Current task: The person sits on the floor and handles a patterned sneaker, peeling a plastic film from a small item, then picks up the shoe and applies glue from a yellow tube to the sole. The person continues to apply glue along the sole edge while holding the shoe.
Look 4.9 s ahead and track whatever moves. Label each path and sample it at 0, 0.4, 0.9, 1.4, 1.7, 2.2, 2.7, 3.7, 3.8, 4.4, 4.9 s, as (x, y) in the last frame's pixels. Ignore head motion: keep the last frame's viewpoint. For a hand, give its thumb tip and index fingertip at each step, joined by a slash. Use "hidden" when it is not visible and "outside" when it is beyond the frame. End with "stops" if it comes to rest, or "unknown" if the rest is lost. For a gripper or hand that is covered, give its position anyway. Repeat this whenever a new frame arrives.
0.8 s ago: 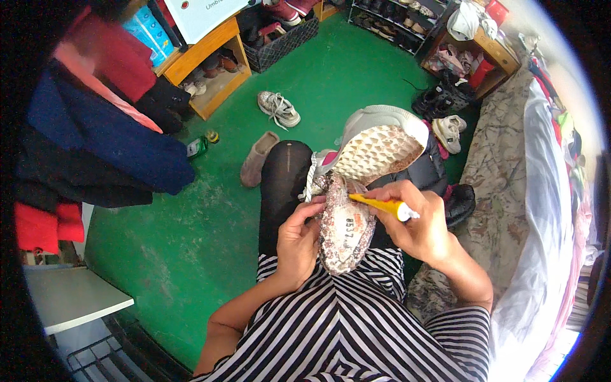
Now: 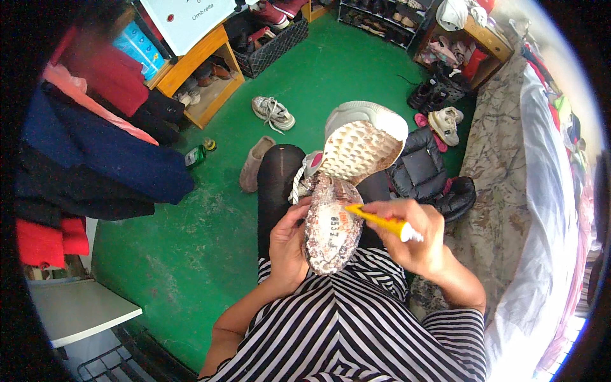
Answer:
grey and pink sneaker with peeled sole: (340, 183) (338, 185) (335, 189) (345, 197) (342, 191) (348, 195) (350, 192) stops
yellow glue tube: (387, 223) (395, 211) (395, 201) (362, 185) (363, 203) (369, 187) (381, 227) (363, 280) (369, 280) (384, 280) (388, 283)
left hand: (312, 222)/(315, 207) (305, 218)/(315, 203) (308, 225)/(312, 210) (315, 226)/(320, 214) (315, 227)/(319, 215) (317, 224)/(321, 214) (316, 223)/(322, 213) (317, 222)/(324, 212) (317, 221)/(324, 211) (314, 216)/(323, 202) (312, 211)/(321, 194)
right hand: (372, 224)/(382, 213) (379, 212)/(391, 203) (378, 202)/(388, 192) (351, 192)/(356, 176) (351, 213)/(355, 200) (359, 194)/(366, 181) (360, 230)/(369, 216) (367, 280)/(356, 265) (370, 283)/(362, 269) (384, 286)/(376, 273) (388, 303)/(384, 278)

